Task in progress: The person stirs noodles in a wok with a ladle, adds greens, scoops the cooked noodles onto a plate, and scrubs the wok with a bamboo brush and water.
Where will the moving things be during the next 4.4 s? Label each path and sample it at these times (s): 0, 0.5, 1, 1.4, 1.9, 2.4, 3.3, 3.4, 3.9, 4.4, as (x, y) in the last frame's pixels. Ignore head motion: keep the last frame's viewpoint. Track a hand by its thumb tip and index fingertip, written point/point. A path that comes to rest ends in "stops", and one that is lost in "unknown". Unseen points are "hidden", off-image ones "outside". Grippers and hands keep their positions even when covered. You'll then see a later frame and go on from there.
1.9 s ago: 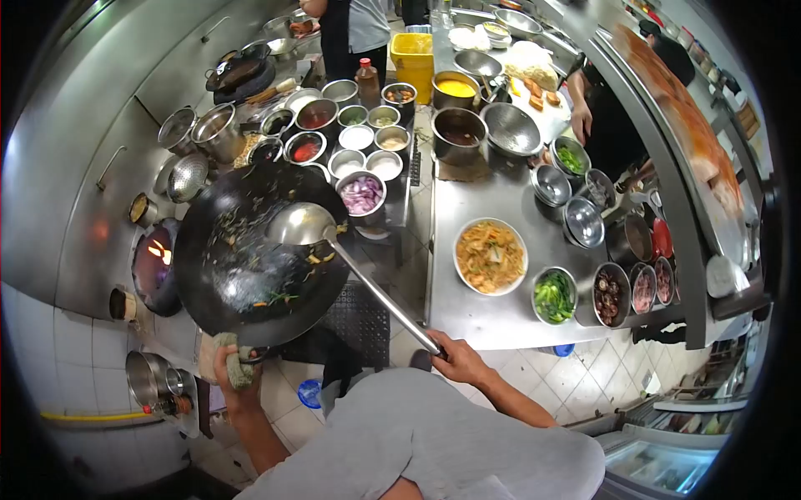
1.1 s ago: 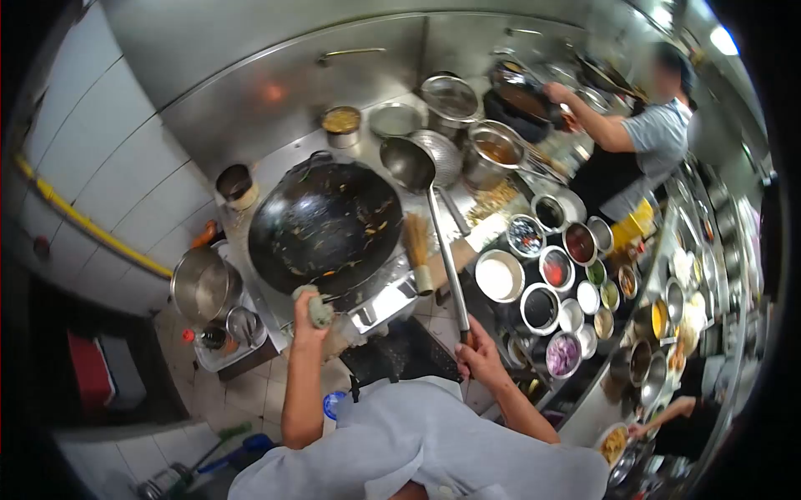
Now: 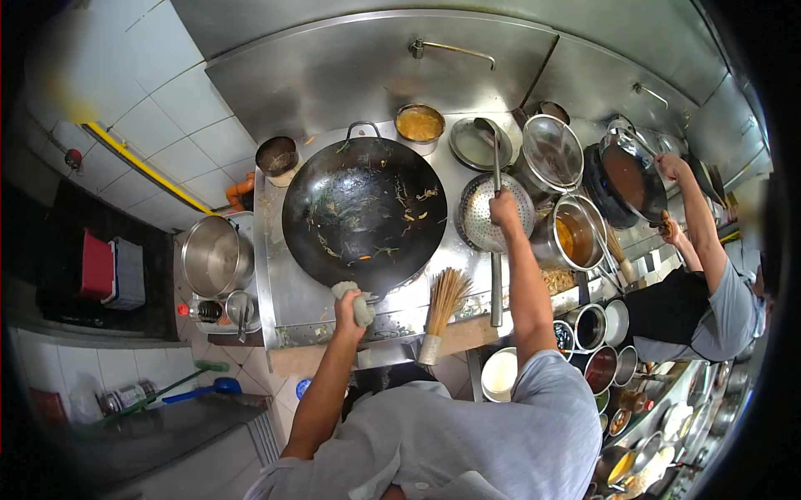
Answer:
long steel ladle: (496, 162) (493, 177) (418, 271) (404, 306) (399, 305) (398, 307) (400, 313) (404, 314) (457, 249) (497, 179)
gray-green cloth: (355, 302) (359, 302) (366, 300) (333, 330) (316, 356) (317, 359) stops
left hand: (358, 291)/(355, 287) (361, 291)/(362, 290) (362, 288)/(370, 288) (335, 320)/(338, 314) (322, 361)/(304, 346) (324, 365)/(303, 349) (324, 366)/(303, 350) (324, 365)/(303, 349) (323, 364)/(299, 352) (322, 374)/(298, 369)
right hand: (495, 197)/(498, 190) (513, 199)/(520, 206) (465, 369)/(460, 369) (413, 411)/(423, 375) (409, 413)/(421, 378) (410, 415)/(424, 381) (415, 412)/(429, 379) (417, 414)/(432, 380) (463, 359)/(476, 320) (497, 229)/(499, 222)

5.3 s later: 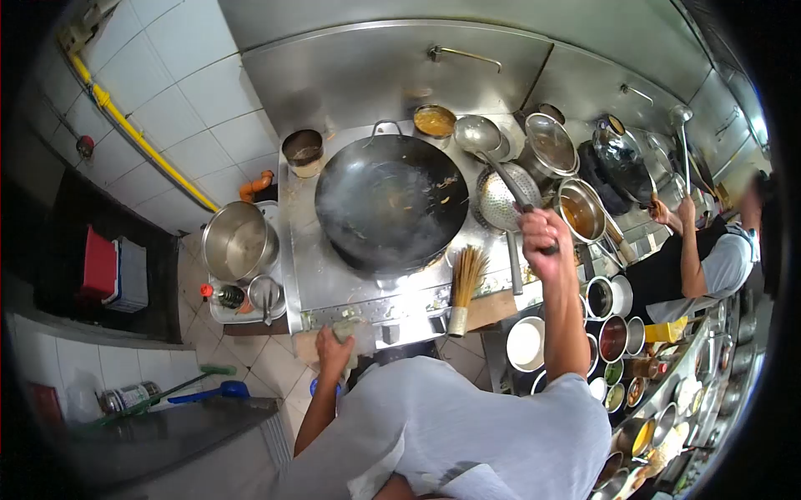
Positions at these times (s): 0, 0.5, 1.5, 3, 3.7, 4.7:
long steel ladle: (501, 172) (442, 246) (503, 238) stops
gray-green cloth: (343, 335) (345, 338) (401, 276) (369, 308) (322, 351) (322, 356)
bamboo wok brush: (466, 286) (466, 286) (472, 273) (383, 187) (366, 207) (381, 161)
left hand: (349, 338)/(326, 325) (352, 341)/(333, 331) (386, 258)/(403, 262) (369, 293)/(378, 293) (326, 343)/(326, 335) (326, 351)/(318, 341)
right hand: (540, 210)/(537, 212) (465, 325)/(461, 306) (455, 309)/(480, 288) (387, 188)/(399, 183) (379, 220)/(390, 215) (398, 176)/(400, 178)

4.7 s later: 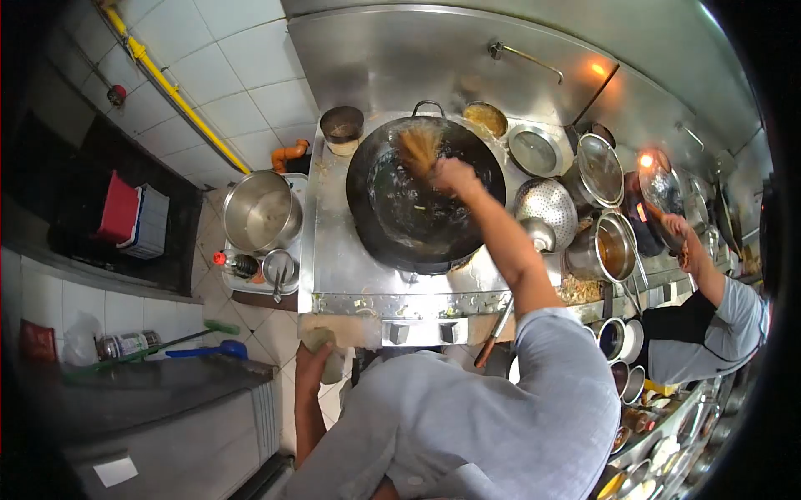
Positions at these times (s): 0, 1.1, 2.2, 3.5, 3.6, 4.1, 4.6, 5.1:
black wok: (425, 189) (425, 189) (425, 189) (422, 189) (420, 190) (410, 216) (430, 203) (471, 217)
gray-green cloth: (324, 349) (323, 359) (324, 364) (430, 268) (417, 270) (355, 285) (372, 263) (411, 299)
bamboo wok brush: (422, 155) (401, 187) (421, 212) (420, 173) (401, 200) (481, 265) (490, 258) (452, 215)
left hand: (329, 345)/(324, 333) (329, 357)/(321, 346) (333, 361)/(323, 350) (430, 258)/(426, 260) (418, 258)/(412, 257) (361, 278)/(363, 273) (381, 262)/(359, 246) (422, 299)/(400, 275)
right hand: (438, 175)/(440, 177) (421, 210)/(429, 210) (440, 225)/(441, 218) (434, 202)/(439, 194) (422, 231)/(426, 219) (480, 320)/(496, 300) (483, 305)/(497, 290) (438, 275)/(469, 242)

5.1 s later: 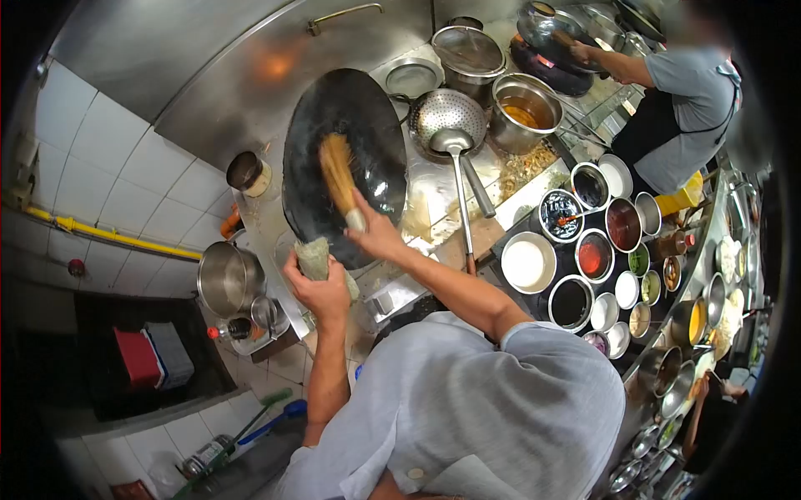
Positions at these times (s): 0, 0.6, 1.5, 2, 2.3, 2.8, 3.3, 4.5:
black wok: (345, 169) (327, 203) (331, 178) stops
long steel ladle: (461, 190) (461, 190) (442, 121) (413, 86) (406, 86) (333, 170) (384, 174) (245, 209)
gray-green cloth: (320, 264) (295, 282) (339, 306) (355, 347) (348, 341) (345, 324) (343, 326) (331, 350)
bamboo wok brush: (340, 179) (442, 198) (428, 225) (428, 225) (428, 225) (428, 225) (428, 225) (339, 188)
left hand: (330, 258)/(297, 251) (294, 270)/(286, 268) (337, 299)/(337, 291) (349, 345)/(342, 336) (343, 338)/(337, 330) (344, 314)/(337, 306) (345, 320)/(340, 311) (327, 343)/(323, 341)
right hand: (350, 233)/(358, 189) (449, 242)/(459, 207) (455, 201)/(457, 203) (422, 88)/(422, 92) (433, 88)/(428, 91) (456, 205)/(441, 205) (462, 273)/(461, 257) (382, 206)/(373, 179)

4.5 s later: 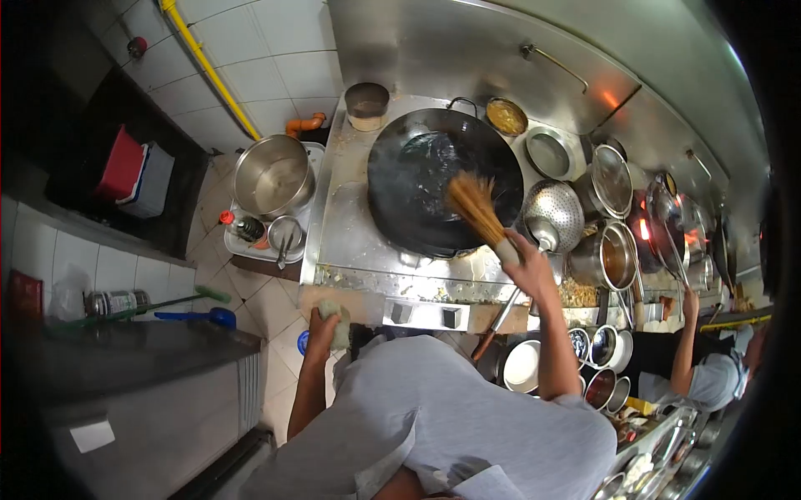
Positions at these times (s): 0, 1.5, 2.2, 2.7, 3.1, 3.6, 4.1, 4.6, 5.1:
gray-green cloth: (334, 322) (322, 339) (325, 333) (321, 331) (319, 337) (318, 335) (320, 337) (322, 330) (406, 273)
bamboo wok brush: (481, 215) (446, 165) (411, 153) (435, 150) (451, 174) (465, 169) (478, 191) (464, 221) (427, 217)
left hand: (338, 315)/(331, 308) (323, 334)/(313, 327) (328, 326)/(318, 319) (323, 327)/(314, 319) (320, 330)/(311, 324) (320, 328)/(310, 320) (320, 332)/(310, 324) (326, 325)/(319, 317) (398, 253)/(410, 258)
right hand: (507, 263)/(512, 233) (454, 180)/(463, 176) (429, 182)/(429, 163) (446, 177)/(451, 160) (467, 188)/(475, 183) (477, 185)/(482, 174) (491, 207)/(495, 197) (491, 235)/(489, 225) (462, 241)/(453, 219)

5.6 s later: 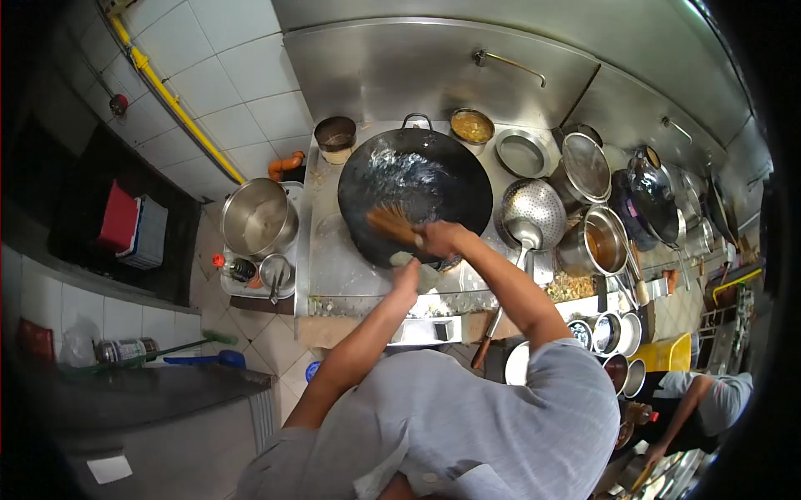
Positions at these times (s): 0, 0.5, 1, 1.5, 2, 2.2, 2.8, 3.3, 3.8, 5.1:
black wok: (414, 196) (411, 197) (397, 214) (445, 201) (439, 202) (415, 210) (419, 197) (423, 201) (423, 201) hidden
gray-green cloth: (404, 261) (400, 268) (344, 276) (384, 261) (373, 260) (345, 262) (396, 265) (377, 287) (364, 314) hidden
bamboo wok brush: (396, 226) (394, 197) (479, 255) (449, 209) (444, 260) (516, 250) (477, 295) (478, 302) (478, 302) hidden
left hand: (417, 258)/(416, 259) (402, 258)/(398, 256) (353, 268)/(349, 256) (395, 260)/(372, 235) (386, 262)/(364, 239) (351, 254)/(329, 242) (401, 252)/(394, 255) (383, 274)/(382, 278) (380, 317)/(377, 318) (414, 486)/(412, 477)
right hand: (426, 246)/(416, 233) (412, 224)/(411, 205) (477, 301)/(493, 281) (443, 263)/(468, 237) (458, 317)/(464, 280) (507, 300)/(526, 277) (478, 351)/(500, 335) (463, 414)/(470, 409) (405, 437)/(403, 438) (352, 490)/(343, 487)

